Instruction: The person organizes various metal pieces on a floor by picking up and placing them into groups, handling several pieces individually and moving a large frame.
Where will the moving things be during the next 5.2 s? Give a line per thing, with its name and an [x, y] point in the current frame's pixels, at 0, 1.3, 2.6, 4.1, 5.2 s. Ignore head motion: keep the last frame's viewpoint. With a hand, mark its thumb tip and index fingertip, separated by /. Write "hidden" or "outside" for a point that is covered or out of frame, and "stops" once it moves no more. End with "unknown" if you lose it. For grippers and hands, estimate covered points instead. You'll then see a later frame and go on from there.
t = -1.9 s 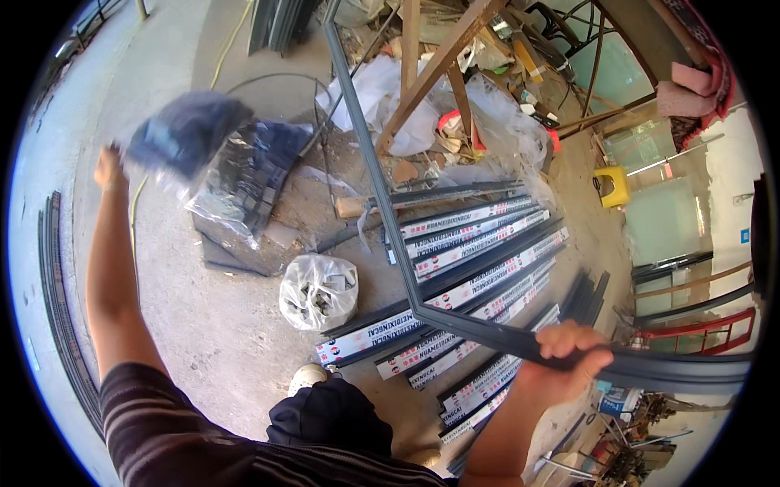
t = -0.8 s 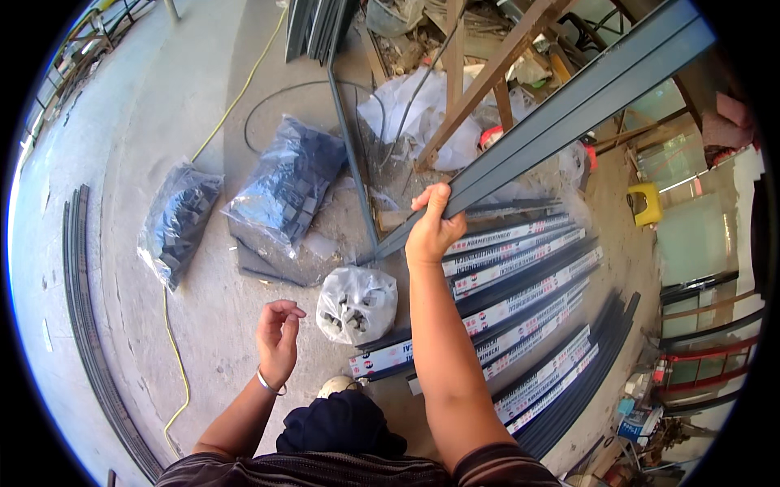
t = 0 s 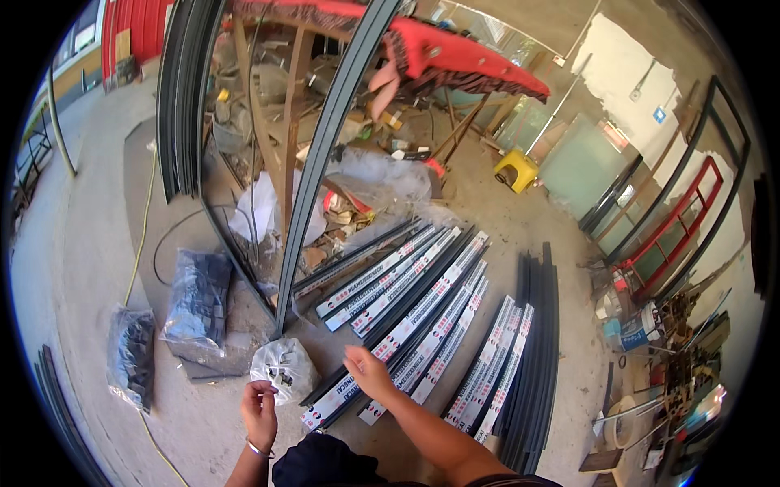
long metal profile with corner connectors: [547, 347] [547, 347] [552, 354] [573, 361] [595, 340]
short metal profile with white film: hidden hidden hidden [389, 311] [564, 344]
long metal profile with white film: [396, 319] [396, 319] [404, 308] [433, 336] [433, 336]
long metal profile with white film: [408, 326] [408, 326] [411, 314] [444, 341] [444, 341]
left hand: [268, 388]/[269, 385] [343, 373]/[337, 370] [384, 393]/[378, 368] [355, 363]/[350, 352] [526, 425]/[537, 400]
right hand: [347, 361]/[351, 346] [541, 452]/[542, 444] [552, 412]/[549, 410] [564, 412]/[559, 411] [605, 406]/[600, 406]

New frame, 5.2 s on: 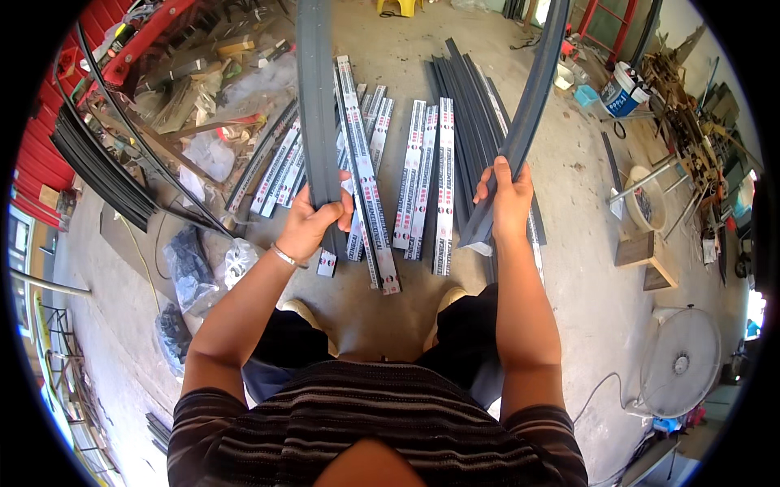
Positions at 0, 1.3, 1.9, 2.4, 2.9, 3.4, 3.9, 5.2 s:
long metal profile with corner connectors: [534, 103] [530, 87] [538, 55] [533, 66] [551, 88] [566, 106] [555, 113] [473, 134]
short metal profile with white film: [317, 110] [246, 65] [432, 133] [312, 161] [356, 182] [251, 84] [249, 197] [258, 213]
left hand: [340, 206]/[346, 175] [310, 181]/[283, 169] [301, 200]/[300, 178] [199, 183]/[174, 187] [349, 261]/[355, 250] [265, 191]/[257, 181] [202, 169]/[216, 153] [215, 179]/[228, 170]
right hand: [500, 156]/[500, 159] [484, 140]/[495, 146] [499, 169]/[497, 150] [509, 149]/[477, 146] [505, 154]/[479, 160] [523, 146]/[526, 145] [502, 146]/[510, 155] [443, 163]/[449, 167]

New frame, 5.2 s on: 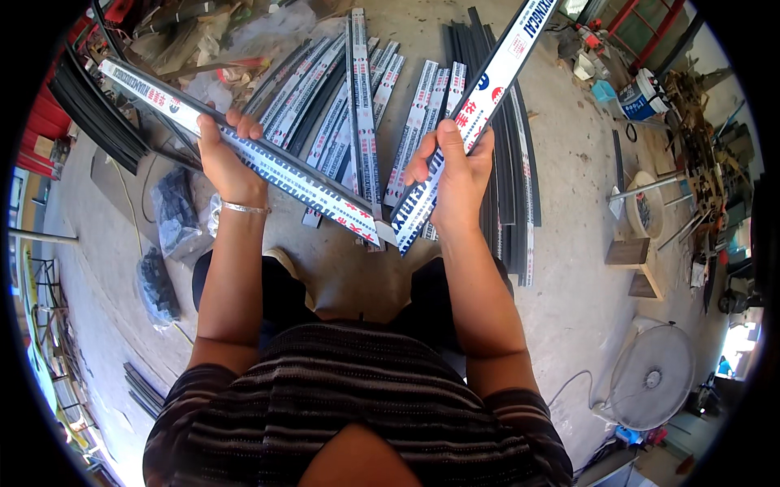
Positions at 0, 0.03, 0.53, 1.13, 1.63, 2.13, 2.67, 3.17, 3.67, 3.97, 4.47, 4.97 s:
long metal profile with corner connectors: [490, 91] [491, 91] [506, 104] [526, 102] [386, 164] [239, 165] [176, 166] [235, 212] [229, 203] [198, 167] [218, 163] [193, 199]
short metal profile with white film: [244, 149] [245, 147] [254, 143] [222, 134] [70, 156] hidden hidden hidden hidden [83, 269] [75, 254] hidden
short metal profile with white film: hidden hidden hidden hidden [315, 123] [315, 123] [315, 123] [319, 88] [322, 100] [397, 29] [480, 68] [496, 101]
left hand: [203, 110]/[218, 102] [204, 110]/[219, 103] [215, 107]/[228, 108] [195, 106]/[209, 97] [61, 144]/[82, 139] [275, 242]/[272, 221] [105, 235]/[106, 222] [110, 294]/[108, 291] [108, 281]/[109, 271] [116, 274]/[116, 264] [122, 253]/[122, 241] [116, 244]/[116, 231]
right hand: [453, 115]/[458, 122] [453, 116]/[458, 123] [475, 118]/[475, 129] [487, 125]/[476, 130] [582, 123]/[548, 107] [391, 116]/[361, 123] [281, 169]/[283, 170] [294, 145]/[296, 142] [295, 154]/[290, 148] outside [422, 91]/[424, 86] [489, 82]/[468, 78]

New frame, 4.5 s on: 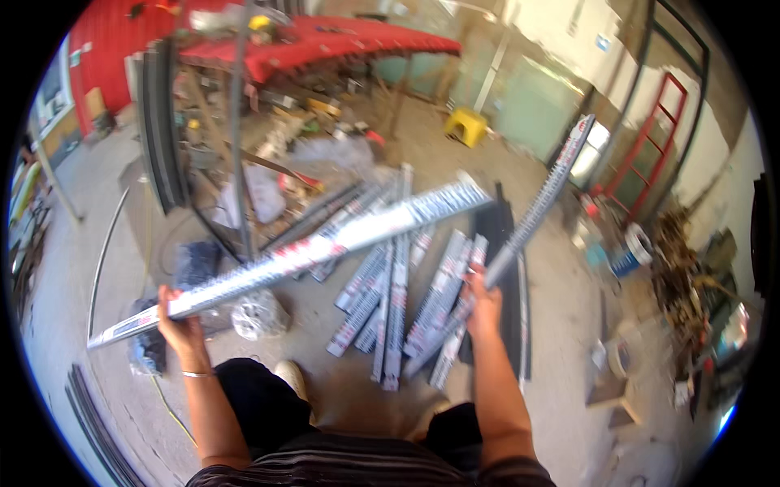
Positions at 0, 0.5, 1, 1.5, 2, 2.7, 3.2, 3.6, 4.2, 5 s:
long metal profile with corner connectors: [280, 265] [271, 293] [236, 323] [238, 328] [228, 332] [238, 371] [240, 373] [237, 376] [241, 377] [244, 379]
short metal profile with white film: [104, 253] [61, 195] [90, 285] [124, 294] [135, 292] [134, 294] [131, 319] [131, 329] [133, 328] [136, 333]
short metal profile with white film: [512, 250] [526, 281] [453, 266] [371, 247] [370, 238] [431, 260] [364, 291] [346, 285] [352, 291] [336, 292]
left hand: [154, 292]/[157, 280] [172, 287]/[175, 275] [161, 325]/[164, 317] [161, 330]/[167, 328] [261, 306]/[275, 308] [296, 355]/[304, 360] [303, 364]/[311, 371] [300, 365]/[308, 373] [300, 367]/[308, 375] [307, 370]/[311, 379]
right hand: [469, 263]/[469, 257] [527, 270]/[512, 264] [425, 273]/[423, 267] [352, 300]/[358, 287] [334, 314]/[338, 296] [410, 282]/[409, 281] [358, 289]/[349, 296] [343, 289]/[334, 298] [346, 290]/[335, 298] [330, 294]/[323, 303]

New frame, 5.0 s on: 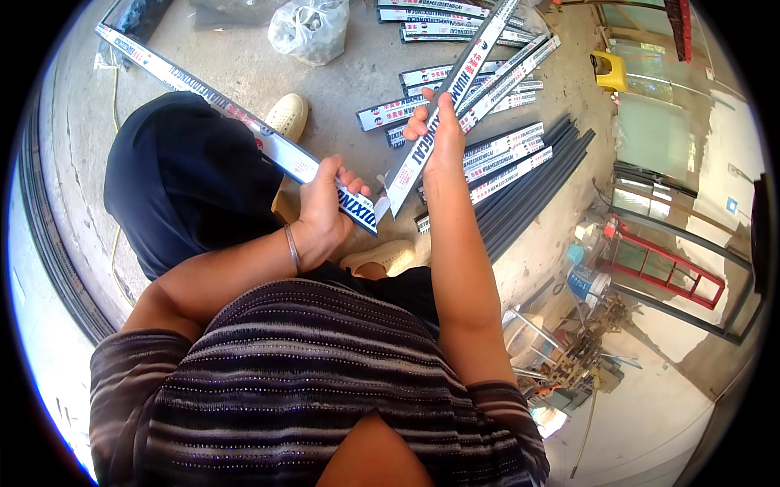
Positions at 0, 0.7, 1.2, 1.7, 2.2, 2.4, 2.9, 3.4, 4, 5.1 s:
long metal profile with corner connectors: [241, 119] [245, 118] [247, 119] [248, 119] [250, 115] [245, 111] [262, 124] [362, 183] [385, 208] [382, 191]
short metal profile with white film: [112, 11] hidden hidden hidden hidden hidden outside hidden outside outside
short metal profile with white film: [451, 95] [461, 118] [452, 117] [450, 117] [440, 119] [440, 112] [559, 113] [588, 314] [547, 353] [530, 330]
long metal profile with white film: [487, 85] [487, 85] [487, 85] [487, 85] [487, 85] [487, 85] [487, 85] [487, 85] [487, 85] [535, 134]
left hand: [342, 154]/[338, 169] [335, 150]/[329, 169] [333, 152]/[328, 168] [336, 154]/[328, 169] [331, 149]/[325, 164] [329, 147]/[326, 161] [244, 80]/[246, 95] [335, 139]/[326, 137] [341, 173]/[337, 175] [362, 125]/[356, 111]
right hand: [447, 91]/[423, 90] [452, 113]/[432, 109] [445, 113]/[425, 112] [450, 107]/[427, 101] [439, 117]/[419, 113] [435, 110]/[414, 109] [475, 147]/[469, 131] [601, 305]/[612, 305] [524, 324]/[528, 330] [480, 289]/[485, 295]

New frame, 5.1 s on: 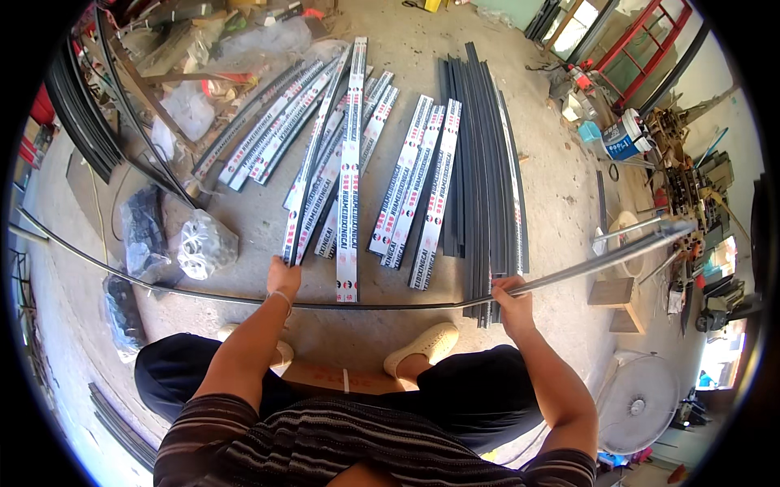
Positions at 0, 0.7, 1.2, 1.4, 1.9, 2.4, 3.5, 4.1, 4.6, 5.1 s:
long metal profile with corner connectors: [323, 306] [318, 349] [351, 360] [371, 370] [425, 414] hidden [555, 457] [564, 458] hidden hidden
short metal profile with white film: [79, 253] [62, 304] [140, 363] hidden hidden hidden hidden hidden hidden hidden
short metal profile with white film: [585, 265] [562, 269] [572, 301] [589, 302] [602, 329] [595, 373] [640, 380] [641, 387] [630, 379] [635, 389]
long metal profile with white film: [312, 158] [121, 131] [61, 234] [57, 236] [117, 220] [488, 334] [517, 336] [511, 338] [508, 329] [514, 327]
left hand: [295, 267]/[285, 261] [259, 285]/[241, 270] unknown
right hand: [495, 288]/[505, 286] [568, 243]/[568, 240] [576, 286]/[575, 280] [579, 294]/[583, 286] [605, 304]/[612, 300] [593, 361]/[606, 334] [637, 395]/[672, 339] [671, 373]/[672, 360] [678, 367]/[664, 346] [660, 380]/[648, 346]

